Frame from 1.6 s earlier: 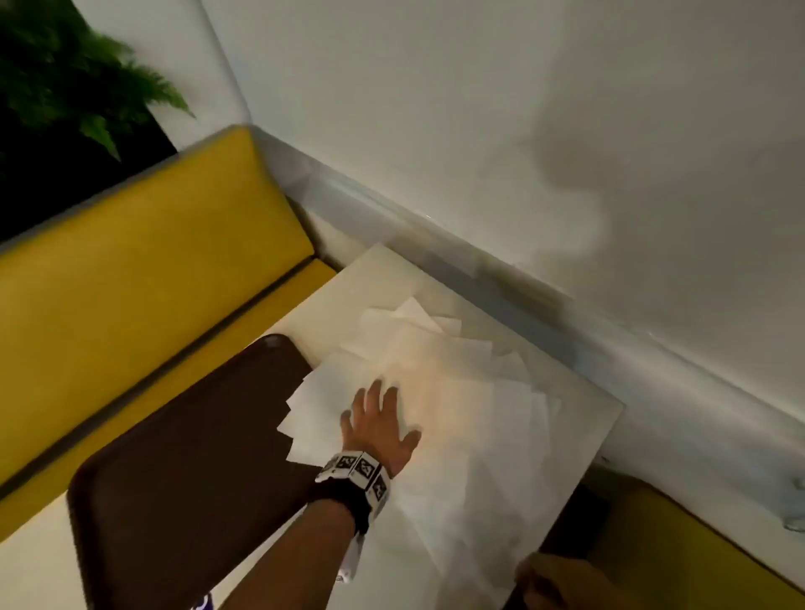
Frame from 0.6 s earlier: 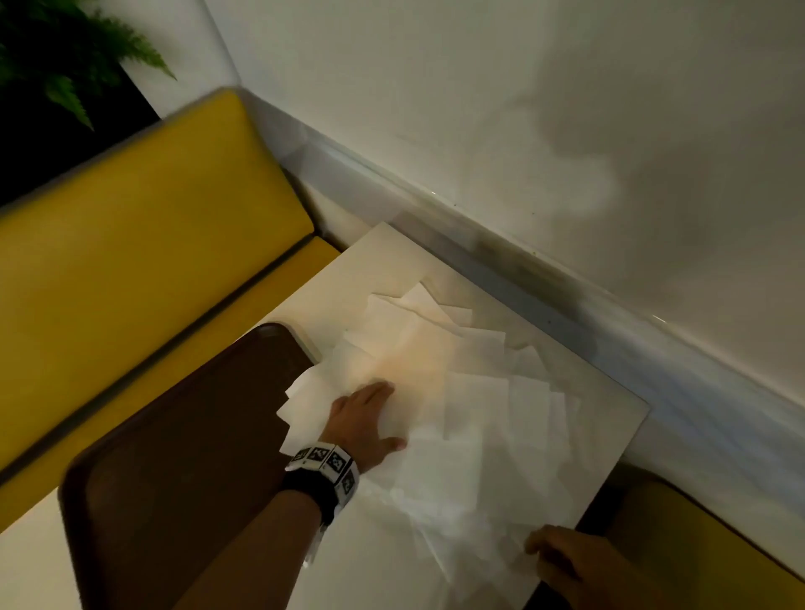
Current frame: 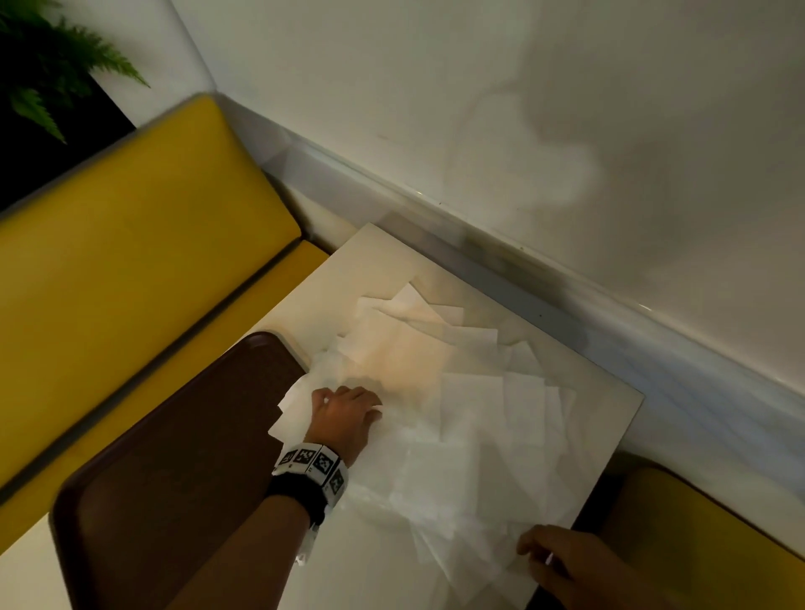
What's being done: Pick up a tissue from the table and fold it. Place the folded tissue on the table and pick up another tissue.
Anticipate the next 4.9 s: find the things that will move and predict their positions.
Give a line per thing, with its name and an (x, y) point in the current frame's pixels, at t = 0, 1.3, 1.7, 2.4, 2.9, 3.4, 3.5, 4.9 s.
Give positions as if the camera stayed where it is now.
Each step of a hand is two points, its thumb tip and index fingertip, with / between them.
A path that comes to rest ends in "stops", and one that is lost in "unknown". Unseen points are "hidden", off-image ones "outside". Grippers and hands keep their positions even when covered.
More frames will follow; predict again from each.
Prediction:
white paper tissue: (330, 402) (301, 486) (321, 523) (257, 553) outside outside outside outside
left hand: (375, 409)/(382, 402) (215, 502)/(207, 474) (196, 521)/(202, 520) (184, 516)/(181, 520) outside outside outside (317, 410)/(295, 399)
right hand: (526, 564)/(516, 563) (368, 465)/(344, 437) (422, 455)/(400, 486) (294, 498)/(292, 475) (363, 532)/(357, 539) (344, 581)/(345, 588) (338, 586)/(335, 583) (498, 494)/(496, 504)

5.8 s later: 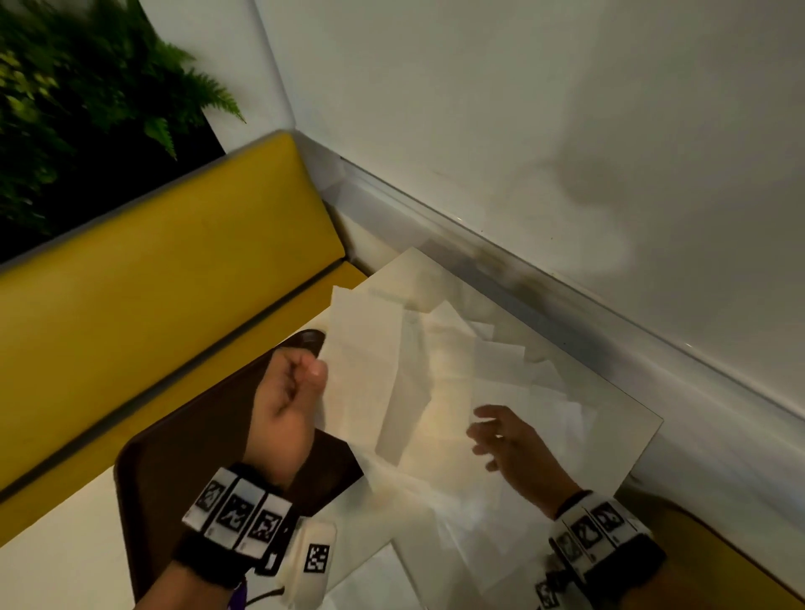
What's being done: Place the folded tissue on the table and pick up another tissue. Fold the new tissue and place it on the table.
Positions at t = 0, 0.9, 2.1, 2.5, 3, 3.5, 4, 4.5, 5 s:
white paper tissue: (371, 371) (426, 443) outside (382, 595) (383, 606) (374, 595) stops
white paper tissue: hidden hidden hidden hidden hidden hidden (457, 382) (463, 333) (370, 414)
left hand: (322, 364)/(319, 371) (363, 476)/(374, 472) outside outside outside (428, 446)/(412, 428) (474, 434)/(488, 385) (428, 346)/(445, 342) (266, 446)/(278, 418)
right hand: (472, 426)/(471, 417) (400, 461)/(396, 451) (375, 568)/(385, 582) (369, 564)/(374, 576) (367, 561)/(373, 561) (538, 518)/(536, 524) (581, 524)/(578, 526) (528, 417)/(534, 396) (395, 427)/(385, 418)

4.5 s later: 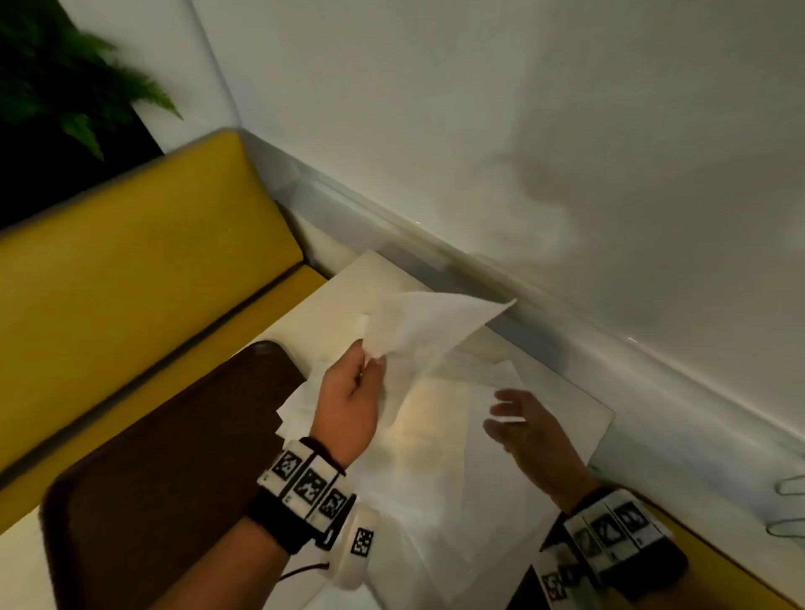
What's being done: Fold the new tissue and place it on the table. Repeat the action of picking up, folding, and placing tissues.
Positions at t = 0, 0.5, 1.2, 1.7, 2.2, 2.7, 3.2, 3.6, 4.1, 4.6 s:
white paper tissue: (421, 337) (332, 423) (353, 495) (310, 477) outside (356, 604) (341, 605) stops
white paper tissue: hidden hidden hidden hidden hidden hidden hidden hidden (457, 406) (444, 393)
left hand: (379, 357)/(396, 352) (198, 482)/(211, 450) (151, 528)/(192, 541) (160, 516)/(149, 488) outside outside outside (411, 446)/(403, 422) (471, 404)/(475, 370) (430, 363)/(449, 330)
right hand: (484, 422)/(490, 400) (342, 449)/(332, 439) (414, 495)/(362, 501) (282, 524)/(287, 522) outside (338, 582)/(338, 593) (333, 590)/(340, 574) (505, 503)/(504, 514) (559, 520)/(555, 525) (489, 462)/(499, 429)

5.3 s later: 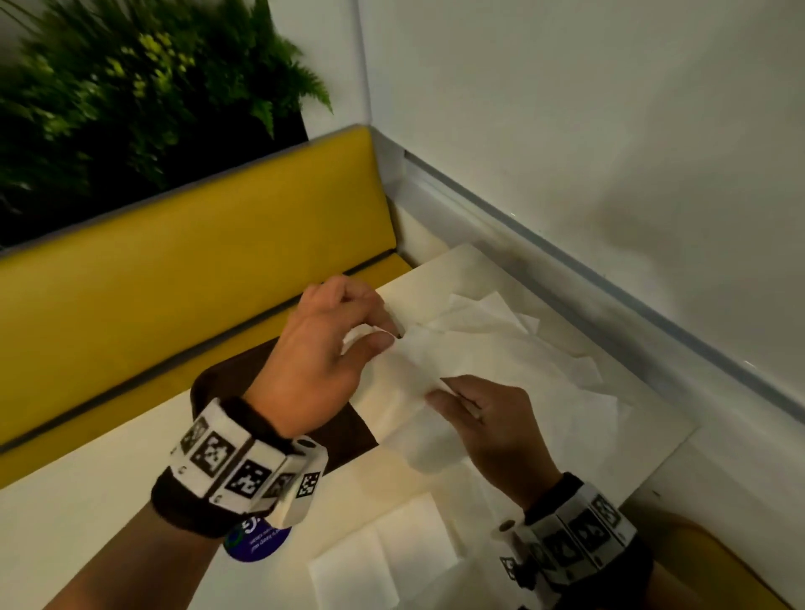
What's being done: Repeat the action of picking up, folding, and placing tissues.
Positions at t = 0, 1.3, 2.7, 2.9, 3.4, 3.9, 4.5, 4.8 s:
white paper tissue: (405, 402) (400, 554) (390, 554) stops
white paper tissue: hidden hidden (496, 375) (496, 375) (495, 374) (514, 334) (427, 399) (429, 402)
left hand: (388, 336)/(394, 333) (317, 554)/(318, 549) (504, 440)/(509, 393) (501, 431)/(507, 395) (490, 423)/(495, 402) (491, 315)/(470, 329) (365, 380)/(369, 381) (348, 380)/(363, 360)
right hand: (434, 391)/(432, 414) (412, 501)/(414, 505) (594, 496)/(592, 501) (597, 498)/(596, 502) (589, 494)/(587, 497) (565, 376)/(571, 362) (488, 391)/(475, 379) (523, 395)/(503, 387)

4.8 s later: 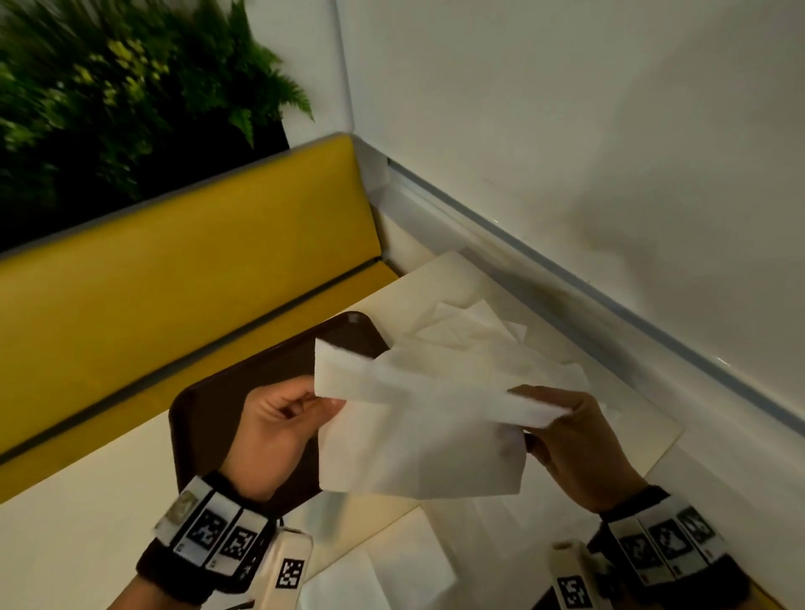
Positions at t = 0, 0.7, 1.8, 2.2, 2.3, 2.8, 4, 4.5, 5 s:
white paper tissue: (421, 425) (380, 435) (372, 588) (371, 586) (384, 577) stops
white paper tissue: hidden hidden hidden hidden hidden (413, 399) (420, 393) (438, 399) (439, 449)
left hand: (336, 403)/(351, 382) (366, 380)/(368, 379) (312, 578)/(313, 579) (322, 584)/(317, 579) (331, 581)/(314, 554) (396, 422)/(418, 387) (342, 405)/(348, 394) (350, 406)/(359, 387) (360, 398)/(396, 412)
right hand: (517, 416)/(496, 406) (391, 400)/(384, 395) (402, 517)/(404, 527) (398, 520)/(402, 501) (409, 519)/(413, 500) (587, 503)/(588, 506) (494, 390)/(482, 376) (522, 400)/(501, 396) (468, 411)/(448, 405)

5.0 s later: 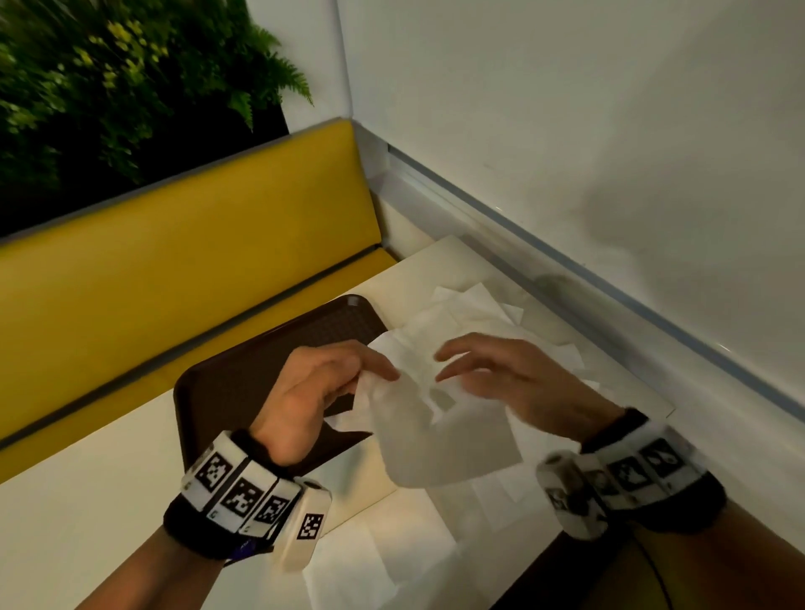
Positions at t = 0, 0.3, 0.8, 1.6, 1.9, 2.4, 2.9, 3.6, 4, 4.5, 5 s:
white paper tissue: (434, 421) (399, 425) (403, 430) (397, 571) (391, 550) (397, 545) stops
white paper tissue: hidden hidden hidden hidden hidden hidden (471, 384) (491, 383) (417, 392) (427, 405) (423, 443)
left hand: (354, 362)/(389, 377) (398, 371)/(398, 370) (387, 377)/(393, 374) (323, 570)/(330, 568) (315, 557)/(324, 549) (351, 509)/(357, 490) (477, 393)/(442, 360) (474, 364)/(469, 351) (376, 374)/(372, 355) (387, 382)/(383, 375) (361, 415)/(362, 413)
right hand: (458, 378)/(439, 373) (388, 394)/(390, 376) (397, 390)/(394, 381) (423, 502)/(430, 517) (405, 488)/(413, 494) (425, 475)/(430, 471) (587, 477)/(587, 480) (541, 421)/(547, 411) (465, 387)/(458, 382) (460, 398)/(455, 392) (496, 431)/(493, 429)

